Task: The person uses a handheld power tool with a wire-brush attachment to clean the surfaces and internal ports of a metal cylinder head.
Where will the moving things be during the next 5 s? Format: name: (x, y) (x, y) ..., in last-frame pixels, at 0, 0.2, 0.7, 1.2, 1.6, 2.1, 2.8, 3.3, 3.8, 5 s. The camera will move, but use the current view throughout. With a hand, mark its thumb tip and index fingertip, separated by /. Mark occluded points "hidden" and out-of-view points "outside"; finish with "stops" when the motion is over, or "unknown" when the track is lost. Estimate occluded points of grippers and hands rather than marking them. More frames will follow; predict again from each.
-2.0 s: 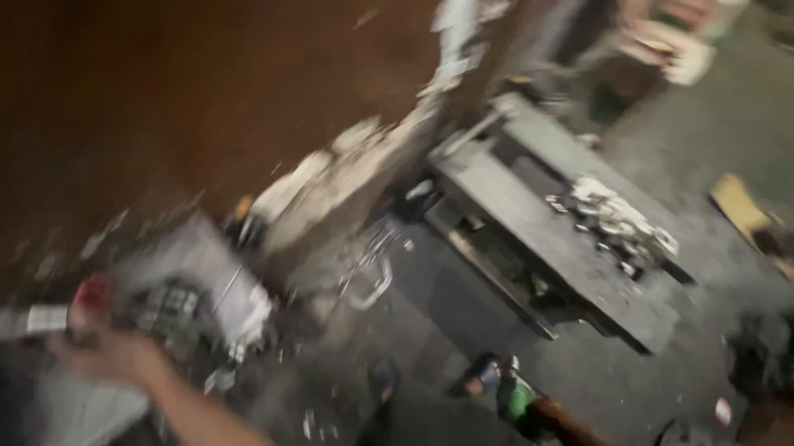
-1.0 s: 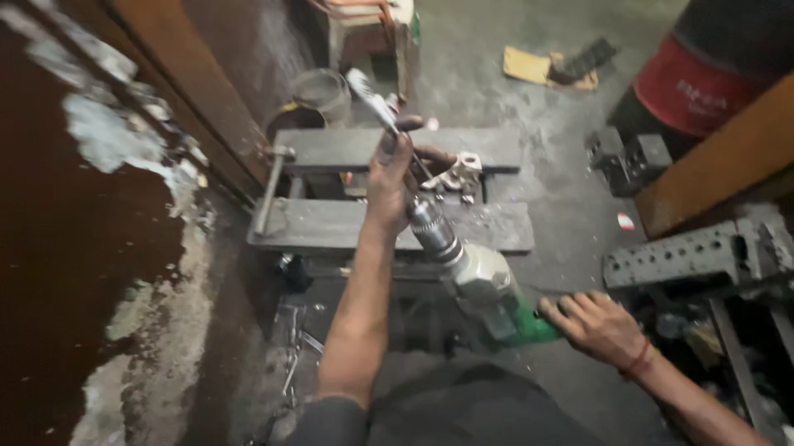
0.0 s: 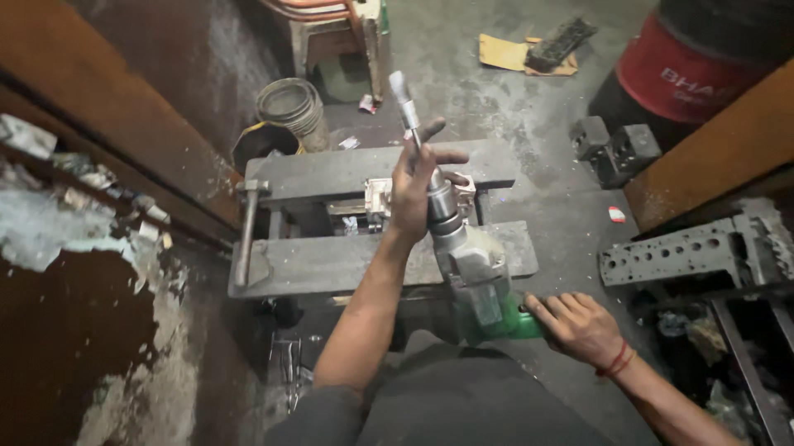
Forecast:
green and grey power drill with wire brush: (471, 275) (440, 257) (407, 263) (430, 270) (436, 247) (424, 218) (427, 224) (426, 243) (433, 255) (446, 273)
left hand: (423, 152)/(448, 141) (423, 174)/(431, 166) (390, 201)/(406, 205) (406, 232)/(423, 234) (416, 218)/(422, 222) (409, 205)/(419, 209) (414, 214)/(425, 218) (409, 223)/(417, 226) (421, 232)/(429, 237) (422, 250)/(428, 254)
right hand: (547, 321)/(528, 295) (516, 315)/(487, 279) (464, 316)/(437, 279) (470, 306)/(454, 262) (455, 275)/(459, 230) (425, 227)/(435, 196) (427, 230)/(434, 201) (453, 258)/(443, 226) (446, 273)/(447, 236) (470, 290)/(466, 257)

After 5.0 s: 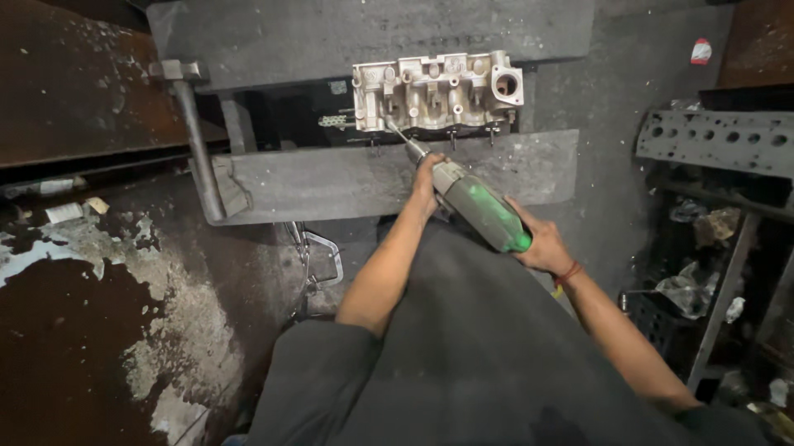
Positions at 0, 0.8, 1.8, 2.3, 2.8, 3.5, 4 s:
green and grey power drill with wire brush: (473, 206) (472, 95) (457, 77) (459, 153) (457, 203) (439, 192) (430, 199)
left hand: (440, 156)/(449, 161) (422, 81)/(443, 76) (418, 65)/(435, 59) (421, 114)/(443, 118) (432, 141)/(446, 152) (426, 139)/(439, 154) (426, 139)/(436, 154)
right hand: (506, 246)/(508, 197) (526, 120)/(496, 61) (498, 89)/(480, 35) (489, 200)/(474, 135) (479, 252)/(485, 199) (464, 241)/(466, 186) (443, 253)/(453, 194)

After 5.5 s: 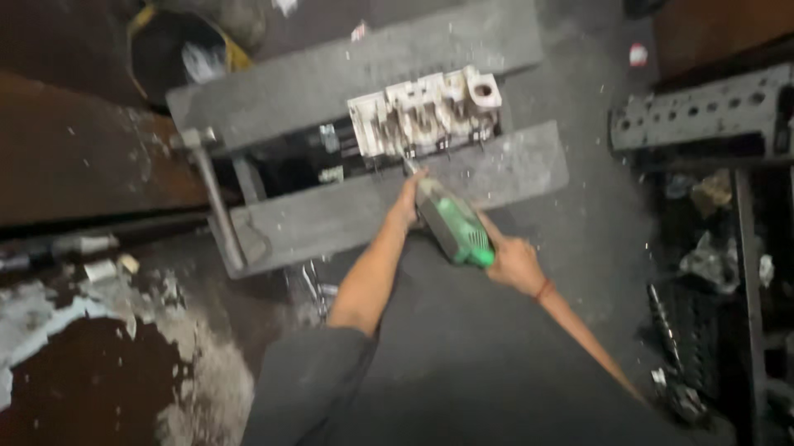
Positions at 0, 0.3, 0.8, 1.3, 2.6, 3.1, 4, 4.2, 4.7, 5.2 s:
green and grey power drill with wire brush: (450, 219) (454, 225) (466, 229) (457, 232) (420, 218) (427, 221) (452, 206) (478, 174) (500, 132) (447, 211)
left hand: (423, 174)/(435, 188) (422, 174)/(434, 185) (427, 179)/(440, 188) (428, 180)/(436, 189) (398, 167)/(412, 174) (410, 169)/(424, 181) (420, 166)/(436, 168) (436, 143)/(452, 144) (447, 117)/(461, 115) (426, 165)/(435, 166)
right hand: (485, 260)/(481, 210) (492, 260)/(484, 210) (500, 266)/(493, 216) (483, 265)/(485, 221) (456, 255)/(439, 202) (451, 256)/(450, 209) (493, 244)/(475, 191) (517, 211)/(503, 158) (543, 154)/(532, 129) (484, 243)/(463, 200)

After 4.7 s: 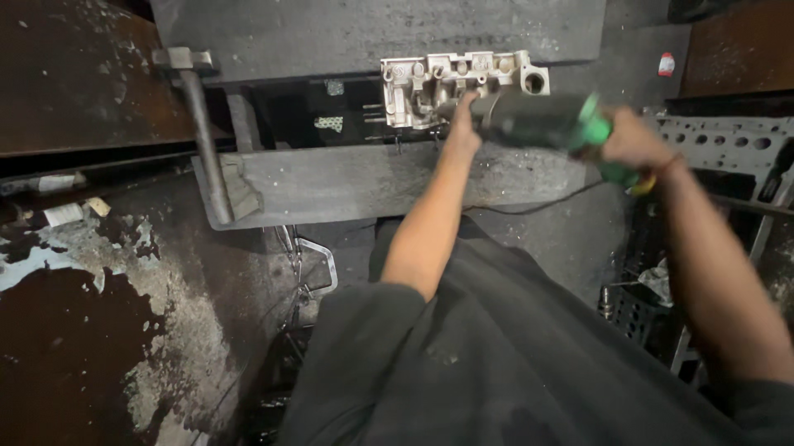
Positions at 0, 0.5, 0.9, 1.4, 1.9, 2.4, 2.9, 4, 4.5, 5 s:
green and grey power drill with wire brush: (533, 121) (458, 195) (450, 193) (451, 203) (481, 215) (483, 192) (505, 109) (525, 133) (447, 170) (468, 173)
left hand: (476, 90)/(490, 91) (441, 139)/(449, 141) (436, 139)/(447, 138) (434, 149)/(445, 150) (454, 131)/(466, 142) (448, 127)/(460, 134) (445, 73)/(467, 72) (483, 63)/(505, 71) (427, 112)/(442, 120) (437, 120)/(451, 125)
right hand: (580, 159)/(573, 128) (495, 240)/(486, 191) (482, 235)/(472, 190) (486, 244)/(475, 203) (520, 275)/(515, 215) (522, 244)/(524, 187) (544, 147)/(541, 81) (538, 199)/(564, 128) (460, 220)/(480, 166) (493, 222)/(502, 166)

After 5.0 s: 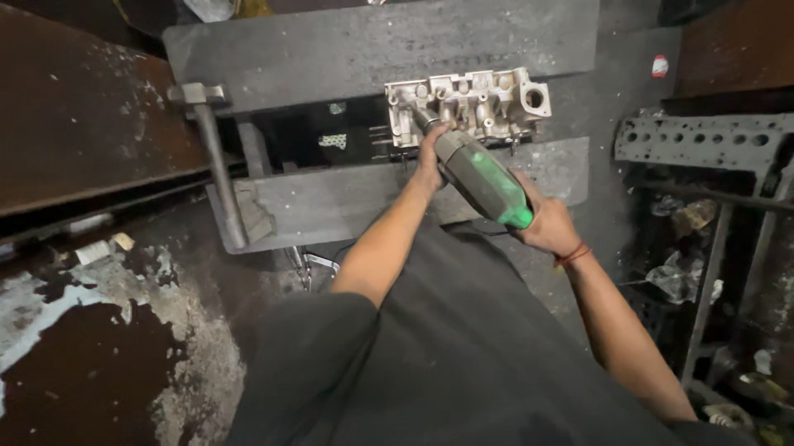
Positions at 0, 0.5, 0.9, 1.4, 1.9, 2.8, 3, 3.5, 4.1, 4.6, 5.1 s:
green and grey power drill with wire brush: (479, 176) (484, 196) (486, 176) (545, 109) (549, 7) outside outside outside outside outside (580, 88)
left hand: (445, 126)/(458, 130) (439, 149)/(450, 147) (443, 129)/(457, 133) (495, 65)/(512, 68) (484, 18)/(497, 7) outside outside outside outside (508, 5)/outside (523, 48)/(544, 51)
right hand: (507, 223)/(514, 168) (526, 239)/(521, 184) (534, 228)/(524, 169) (578, 163)/(594, 91) (615, 27)/outside outside outside outside outside outside (655, 122)/(633, 59)

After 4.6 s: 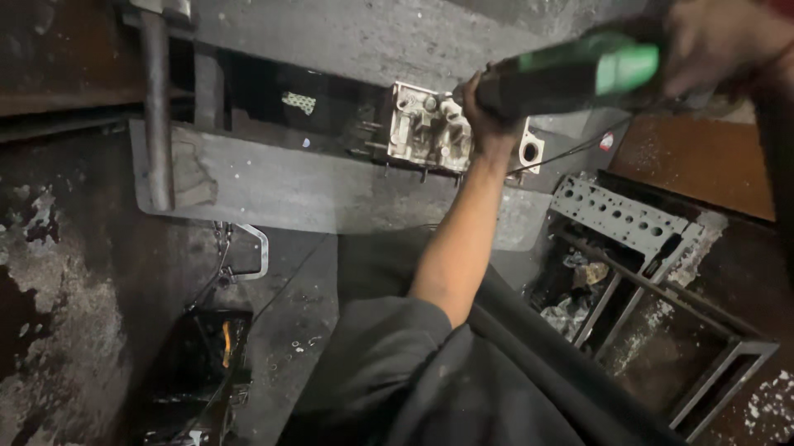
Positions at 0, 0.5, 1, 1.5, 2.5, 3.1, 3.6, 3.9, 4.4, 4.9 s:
green and grey power drill with wire brush: (558, 77) (523, 181) (508, 216) (453, 249) (407, 260) (402, 266) (408, 266) (410, 262) (404, 267) (403, 263)
left hand: (474, 74)/(491, 63) (479, 121)/(497, 129) (467, 156)/(480, 162) (439, 185)/(446, 193) (424, 196)/(423, 200) (412, 203)/(409, 206) (418, 200)/(416, 204) (416, 197)/(413, 203) (413, 203)/(408, 206) (411, 199)/(407, 204)
right hand: (641, 101)/(631, 70) (578, 241)/(572, 177) (531, 284)/(554, 222) (467, 304)/(490, 263) (404, 308)/(440, 285) (401, 312)/(437, 288) (406, 311)/(444, 286) (409, 313)/(448, 284) (420, 310)/(440, 284) (416, 304)/(435, 275)

